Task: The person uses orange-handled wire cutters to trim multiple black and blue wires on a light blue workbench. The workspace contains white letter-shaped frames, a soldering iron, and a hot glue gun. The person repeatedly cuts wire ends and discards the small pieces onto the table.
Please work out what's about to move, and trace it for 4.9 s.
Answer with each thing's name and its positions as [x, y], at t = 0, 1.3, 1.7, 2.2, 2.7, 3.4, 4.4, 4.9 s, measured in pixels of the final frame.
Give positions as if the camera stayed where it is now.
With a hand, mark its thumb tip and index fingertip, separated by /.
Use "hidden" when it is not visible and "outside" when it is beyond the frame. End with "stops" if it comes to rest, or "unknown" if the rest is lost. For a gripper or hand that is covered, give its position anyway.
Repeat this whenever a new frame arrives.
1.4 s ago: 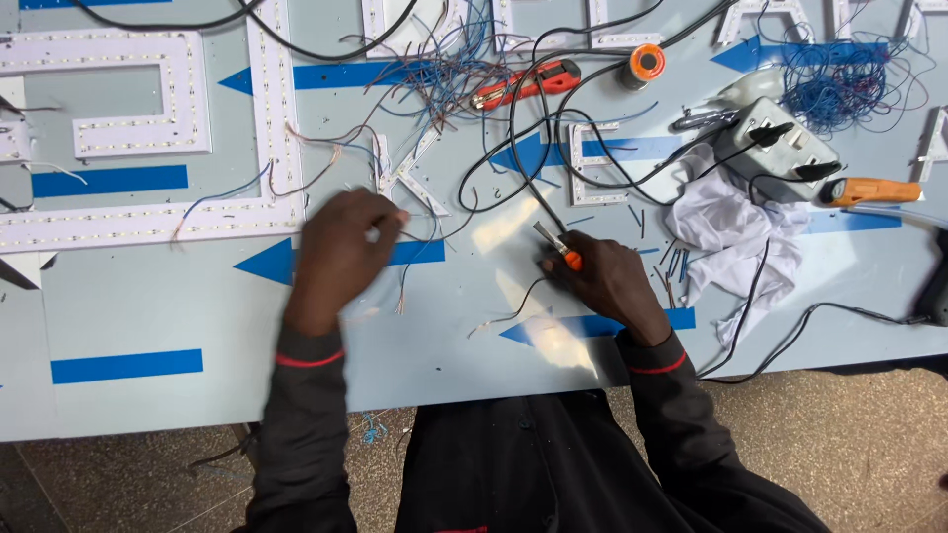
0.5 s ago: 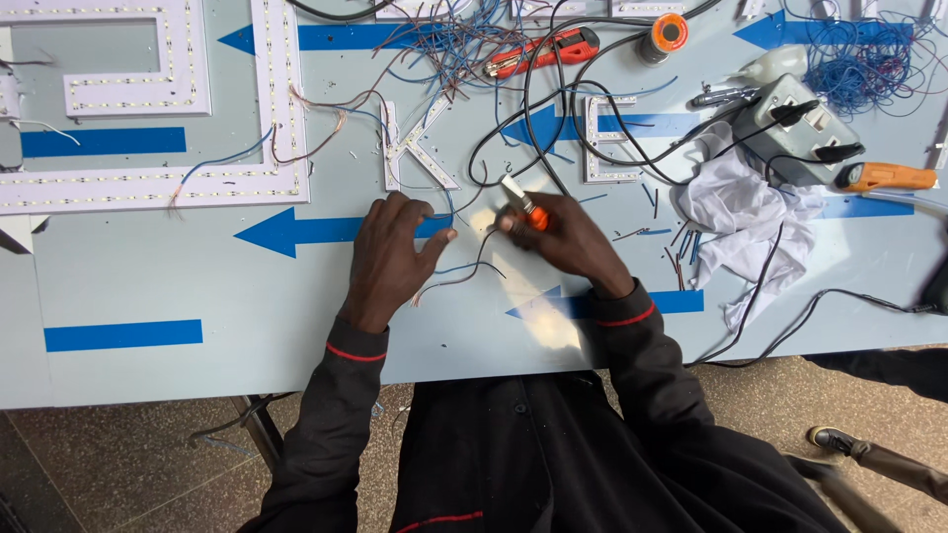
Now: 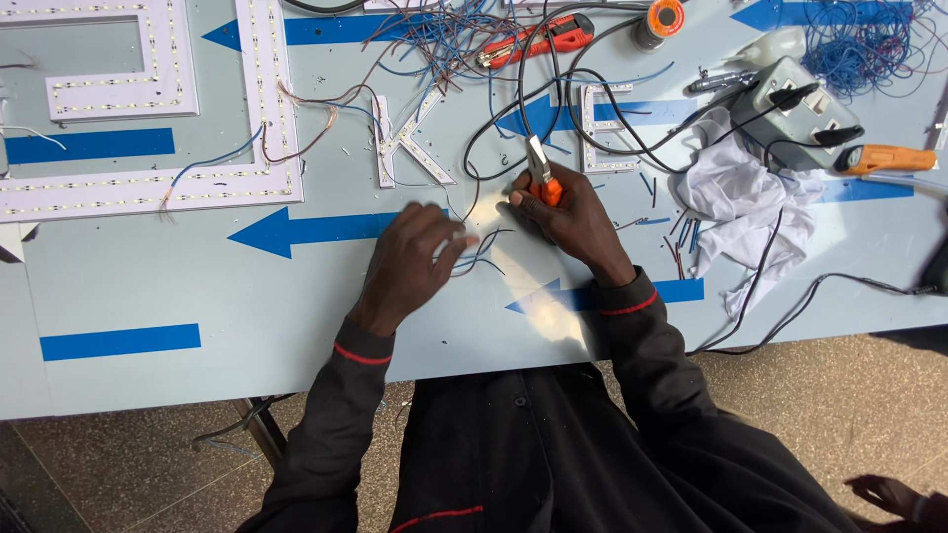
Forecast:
orange-handled wire cutters: [545, 181] [494, 146] [505, 183] [500, 175] [493, 146] [507, 119] [470, 92] [473, 102]
thin dark wire piece: [468, 216] [474, 148] [486, 180] [446, 161] [451, 105] [280, 57] [428, 117] [432, 121]
left hand: [474, 247]/[465, 245] [472, 147]/[484, 144] [492, 195]/[505, 193] [466, 168]/[441, 174] [456, 121]/[437, 81] [311, 73]/[332, 85] [417, 136]/[431, 147] [423, 149]/[438, 160]
right hand: [511, 207]/[514, 200] [472, 172]/[461, 132] [478, 189]/[480, 138] [465, 169]/[483, 158] [464, 180]/[460, 152] [473, 144]/[492, 119] [444, 150]/[432, 96] [448, 135]/[440, 106]

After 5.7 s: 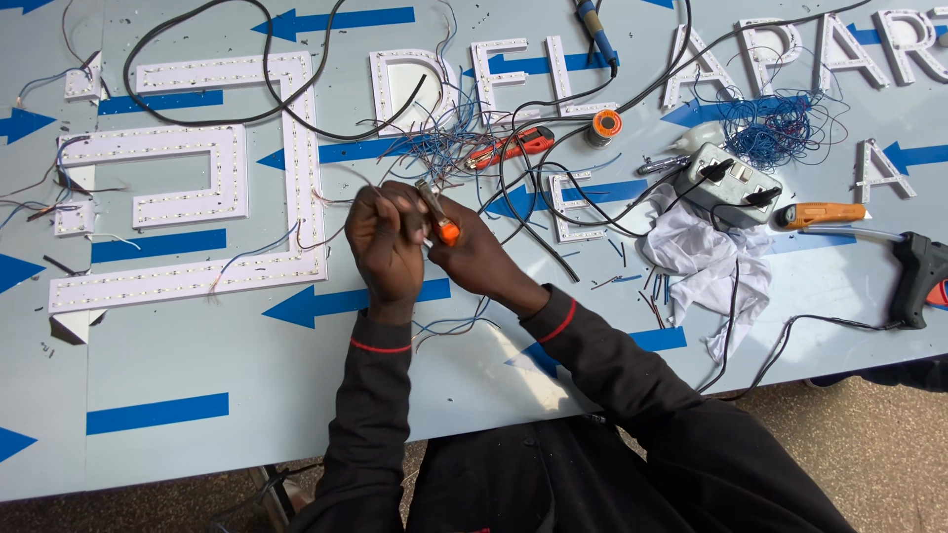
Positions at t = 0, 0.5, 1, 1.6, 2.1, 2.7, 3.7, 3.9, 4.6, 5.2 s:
orange-handled wire cutters: [441, 224] [501, 206] [582, 203] [571, 219] [533, 219] [497, 226] [501, 216] [514, 194] [478, 195] [479, 200]
thin dark wire piece: [355, 175] [336, 167] [447, 319] [432, 330] [432, 330] hidden hidden hidden hidden hidden
blue wire piece: hidden hidden hidden [422, 182] [429, 174] [404, 216] [385, 165] [393, 152] [461, 204] [459, 230]
left hand: [383, 202]/[404, 218] [354, 181]/[368, 199] [456, 316]/[446, 311] [417, 192]/[418, 183] [421, 186]/[420, 184] [468, 226]/[468, 222] [406, 181]/[413, 188] [389, 177]/[403, 183] [456, 211]/[468, 219] [426, 213]/[433, 197]
right hand: [436, 255]/[418, 236] [470, 211]/[487, 196] [557, 218]/[564, 189] [550, 244]/[547, 201] [511, 250]/[502, 211] [472, 220]/[487, 206] [460, 228]/[473, 209] [491, 206]/[488, 194] [461, 227]/[449, 200] [463, 231]/[454, 215]

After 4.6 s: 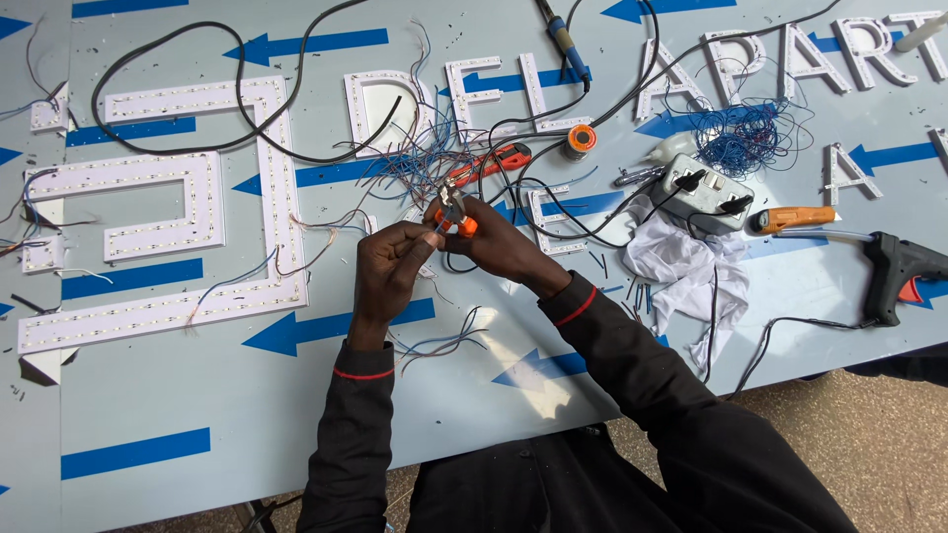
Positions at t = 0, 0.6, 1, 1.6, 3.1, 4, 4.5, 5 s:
orange-handled wire cutters: [458, 216] [458, 221] [442, 233] [444, 234] [545, 223] [502, 214] [421, 197] [435, 212]
blue wire piece: [438, 230] [440, 252] [374, 257] [374, 242] [434, 305] [428, 343] stops
thin blue-gray wire piece: hidden hidden hidden hidden hidden [400, 155] [387, 208] [392, 222]
left hand: [434, 236]/[447, 243] [404, 238]/[411, 222] [419, 243]/[427, 236] [413, 242]/[424, 239] [435, 314]/[433, 305] [398, 157]/[398, 161] [395, 213]/[405, 208] [402, 227]/[404, 232]
right hand: [442, 249]/[429, 222] [444, 252]/[435, 237] [425, 263]/[414, 244] [423, 260]/[411, 242] [517, 242]/[513, 219] [476, 247]/[469, 222] [405, 199]/[404, 180] [430, 209]/[432, 189]

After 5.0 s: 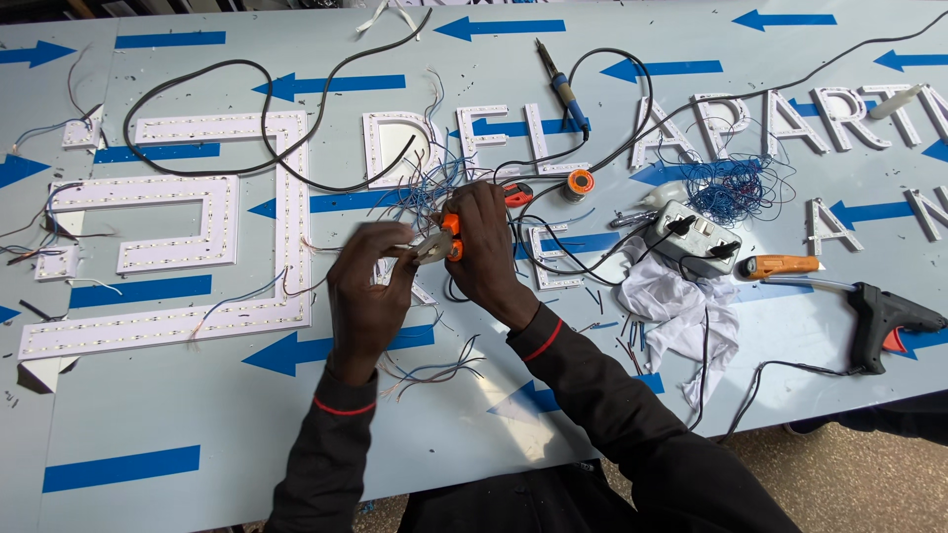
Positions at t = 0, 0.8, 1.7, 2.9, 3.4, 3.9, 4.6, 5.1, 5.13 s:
orange-handled wire cutters: [443, 241] [469, 271] [452, 231] [428, 282] [498, 226] [540, 239] [460, 247] [455, 257] [454, 258]
thin blue-gray wire piece: [403, 247] [287, 207] [423, 239] [332, 252] [411, 319] [413, 351] hidden hidden hidden
short blue wire piece: hidden hidden hidden hidden hidden [404, 224] [444, 251] [436, 273] [436, 273]
left hand: [414, 251]/[416, 256] [339, 236]/[348, 243] [418, 250]/[426, 259] [345, 267]/[389, 294] [409, 304]/[399, 336] [391, 250]/[403, 246] [444, 261]/[450, 259] [439, 273]/[450, 273] [439, 274]/[449, 274]
right hand: [438, 238]/[441, 219] [442, 274]/[454, 270] [439, 256]/[430, 231] [407, 303]/[405, 295] [461, 245]/[474, 234] [516, 274]/[517, 235] [441, 246]/[440, 231] [437, 258]/[440, 229] [436, 259]/[439, 230]

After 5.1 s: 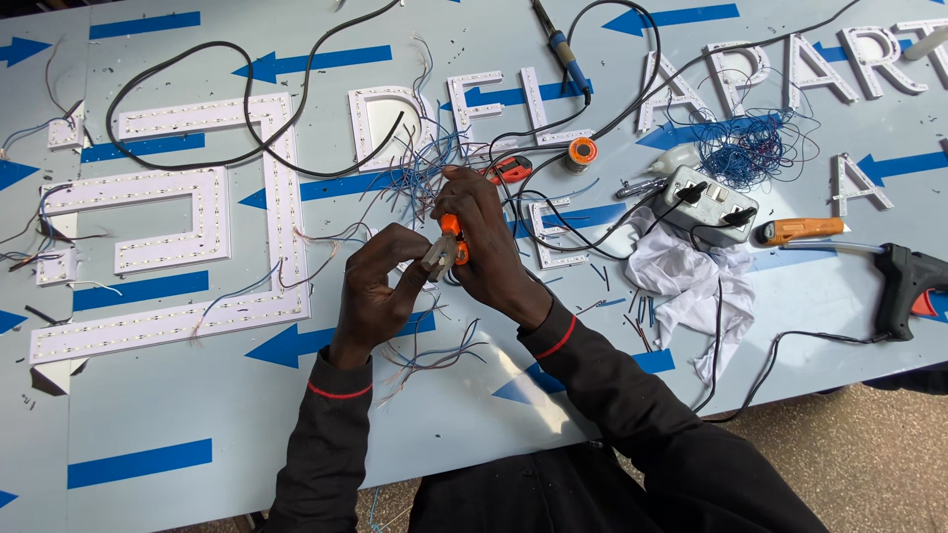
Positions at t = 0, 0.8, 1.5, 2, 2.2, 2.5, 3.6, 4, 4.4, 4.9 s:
orange-handled wire cutters: [447, 244] [447, 237] [444, 226] [455, 224] [445, 239] [436, 240] [554, 227] [604, 234] [550, 236] [481, 242]
short blue wire piece: [427, 264] [369, 211] [421, 226] [433, 243] [430, 283] [429, 295] [427, 310] hidden hidden hidden
long blue wire piece: [581, 190] [581, 190] [581, 190] [581, 190] [581, 190] [581, 190] [581, 190] [573, 191] [504, 213] [387, 212]
left hand: [429, 264]/[441, 263] [391, 224]/[418, 226] [415, 239]/[431, 253] [396, 237]/[411, 225] [437, 265]/[452, 267] [434, 278]/[446, 278] [432, 308]/[423, 288] [535, 209]/[537, 201] [488, 191]/[489, 190] [441, 254]/[445, 247]
right hand: [429, 247]/[429, 216] [416, 261]/[414, 249] [437, 266]/[418, 243] [431, 268]/[428, 248] [419, 288]/[407, 263] [416, 306]/[402, 278] [528, 259]/[529, 219] [573, 260]/[584, 219] [522, 257]/[527, 226] [453, 241]/[454, 227]

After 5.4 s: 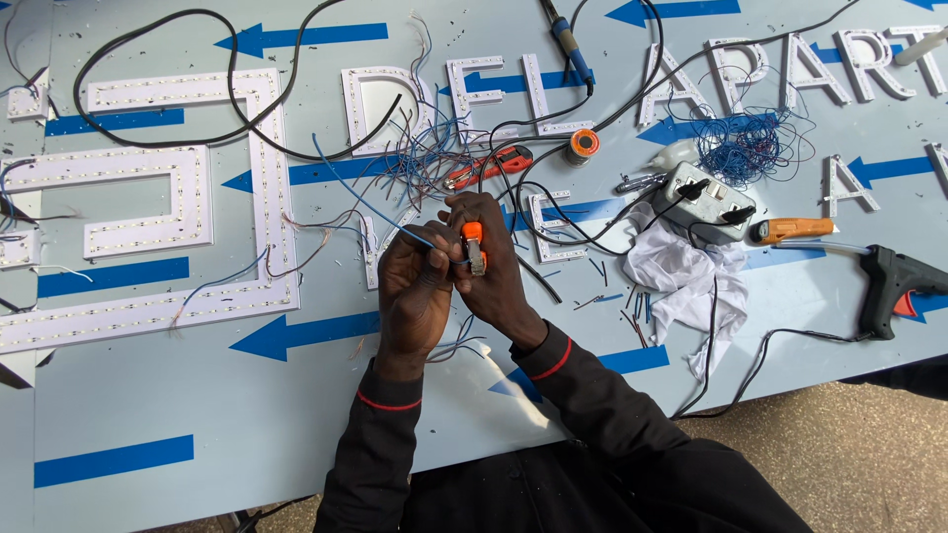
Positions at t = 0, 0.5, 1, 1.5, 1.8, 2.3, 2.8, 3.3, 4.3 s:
orange-handled wire cutters: [474, 249] [470, 267] [473, 211] [455, 221] [454, 224] [453, 228] [456, 225] [448, 248] [464, 211]
long blue wire piece: [370, 206] [345, 237] [381, 185] [427, 242] [423, 234] [421, 276] [418, 284] [423, 305] [410, 307]
left hand: [441, 260]/[444, 256] [408, 282]/[422, 286] [380, 213]/[396, 217] [413, 250]/[424, 249] [403, 247]/[415, 248] [416, 244]/[428, 249] [419, 252]/[431, 260] [431, 266]/[451, 261] [389, 281]/[403, 289]
right hand: [450, 247]/[455, 237] [435, 277]/[449, 256] [444, 242]/[450, 227] [443, 262]/[421, 228] [451, 266]/[433, 235] [448, 274]/[431, 245] [443, 257]/[436, 234] [418, 293]/[408, 272] [432, 227]/[447, 214]

